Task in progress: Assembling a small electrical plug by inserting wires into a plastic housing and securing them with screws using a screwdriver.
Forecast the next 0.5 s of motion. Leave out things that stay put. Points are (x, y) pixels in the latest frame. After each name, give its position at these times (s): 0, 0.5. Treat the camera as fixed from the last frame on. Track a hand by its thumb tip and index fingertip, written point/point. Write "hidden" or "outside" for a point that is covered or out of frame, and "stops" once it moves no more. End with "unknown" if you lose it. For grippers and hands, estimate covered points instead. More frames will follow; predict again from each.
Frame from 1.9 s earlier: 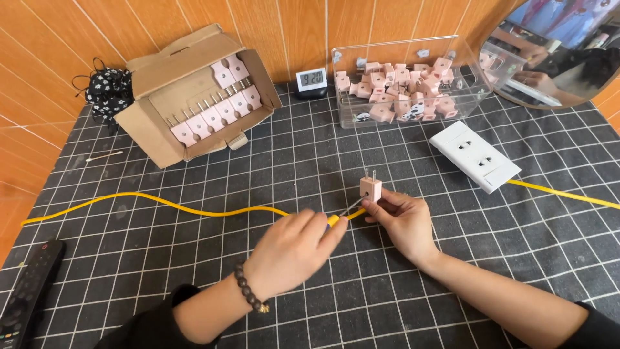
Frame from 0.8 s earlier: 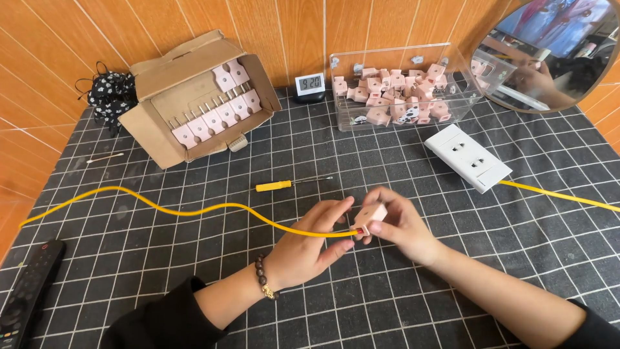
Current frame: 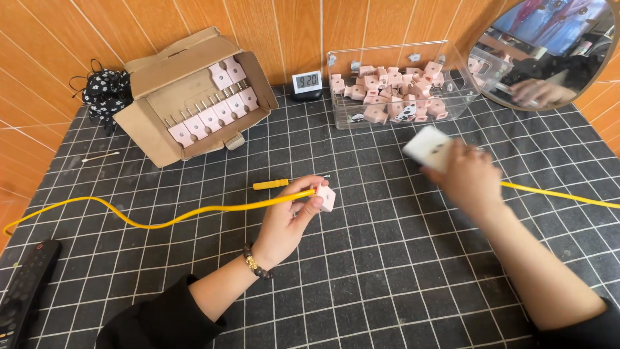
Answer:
pink plug with yellow cable: (325, 198) (332, 209)
white power strip with yellow cord: (446, 158) (354, 219)
left hand: (322, 200)/(323, 180) (334, 216)/(334, 196)
right hand: (423, 177)/(456, 147) (351, 249)/(351, 198)

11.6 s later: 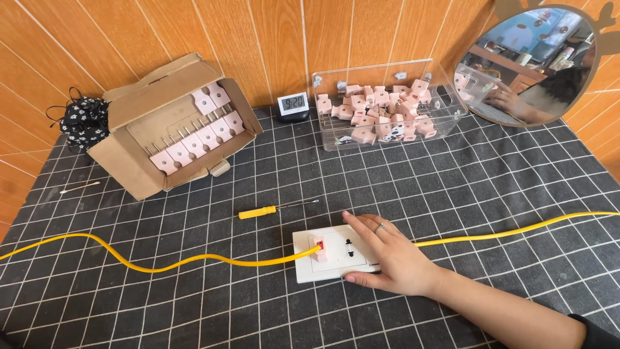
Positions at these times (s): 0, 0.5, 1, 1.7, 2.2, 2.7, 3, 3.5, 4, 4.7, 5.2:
right hand: (347, 281)/(345, 216) (347, 279)/(344, 218) (348, 279)/(342, 221) (349, 282)/(348, 216) (348, 282)/(347, 217) (348, 279)/(339, 229) (348, 281)/(353, 210) (348, 280)/(342, 224) (347, 279)/(340, 227) (347, 279)/(339, 230) (347, 279)/(343, 221)

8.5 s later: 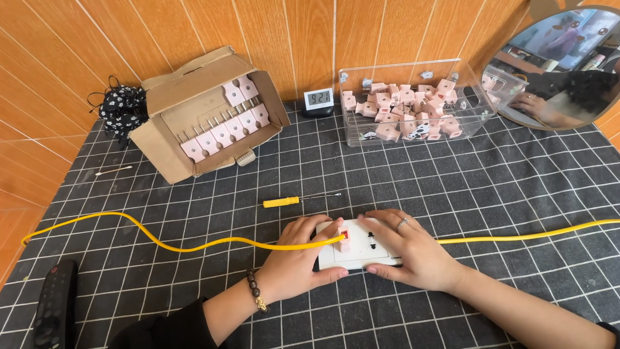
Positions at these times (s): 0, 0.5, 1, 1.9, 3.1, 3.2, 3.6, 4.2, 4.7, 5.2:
left hand: (345, 273)/(342, 219) (346, 274)/(335, 212) (345, 272)/(341, 217) (345, 272)/(341, 216) (345, 273)/(339, 216) (346, 274)/(333, 208) (345, 273)/(342, 221) stops
right hand: (368, 270)/(364, 215) (369, 272)/(370, 207) (368, 271)/(366, 213) (368, 270)/(365, 214) (368, 270)/(360, 220) (367, 271)/(367, 210) (368, 269)/(359, 223) (368, 269)/(358, 224) (369, 271)/(363, 216) (350, 257)/(344, 224)

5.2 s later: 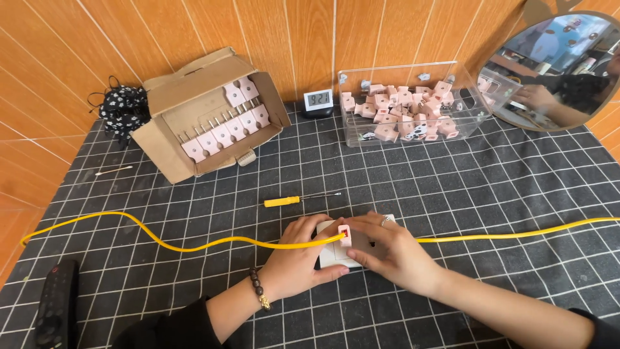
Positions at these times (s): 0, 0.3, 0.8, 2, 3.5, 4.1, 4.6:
pink plug with yellow cable: (345, 236) (344, 234) (387, 206) (373, 234) stops
right hand: (350, 254)/(344, 222) (340, 248)/(334, 226) (383, 221)/(376, 200) (367, 270)/(375, 209) (365, 266)/(370, 212) stops

